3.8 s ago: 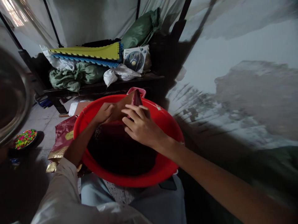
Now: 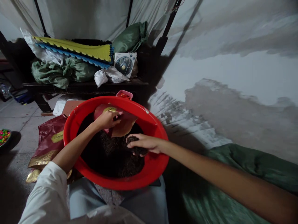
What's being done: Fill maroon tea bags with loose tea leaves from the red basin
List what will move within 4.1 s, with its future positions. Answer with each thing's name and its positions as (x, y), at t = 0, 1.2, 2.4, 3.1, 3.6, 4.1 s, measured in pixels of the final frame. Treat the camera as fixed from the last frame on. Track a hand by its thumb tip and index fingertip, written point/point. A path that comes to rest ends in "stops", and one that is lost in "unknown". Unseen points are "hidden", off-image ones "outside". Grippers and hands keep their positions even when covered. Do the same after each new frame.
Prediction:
maroon tea bag with gold label: (116, 120) (115, 113) (114, 118) (116, 120) (110, 117) (113, 117)
left hand: (119, 120)/(122, 116) (107, 103)/(109, 101) (114, 110)/(117, 109) (115, 114)/(118, 113) (118, 120)/(119, 117) (107, 104)/(107, 105)
right hand: (127, 147)/(126, 143) (119, 159)/(123, 147) (122, 124)/(121, 127) (110, 175)/(106, 158) (125, 117)/(120, 122) (115, 151)/(114, 146)

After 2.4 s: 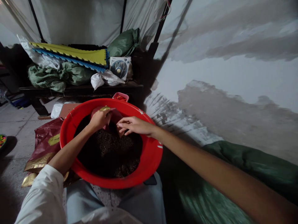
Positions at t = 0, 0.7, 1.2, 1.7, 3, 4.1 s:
left hand: (109, 112)/(112, 110) (110, 116)/(113, 115) (113, 121)/(114, 118) (102, 106)/(102, 107) (111, 113)/(113, 112) (98, 106)/(100, 109)
right hand: (116, 125)/(116, 128) (107, 176)/(103, 158) (119, 118)/(115, 123) (110, 151)/(110, 146) (125, 126)/(116, 121) (121, 125)/(118, 127)

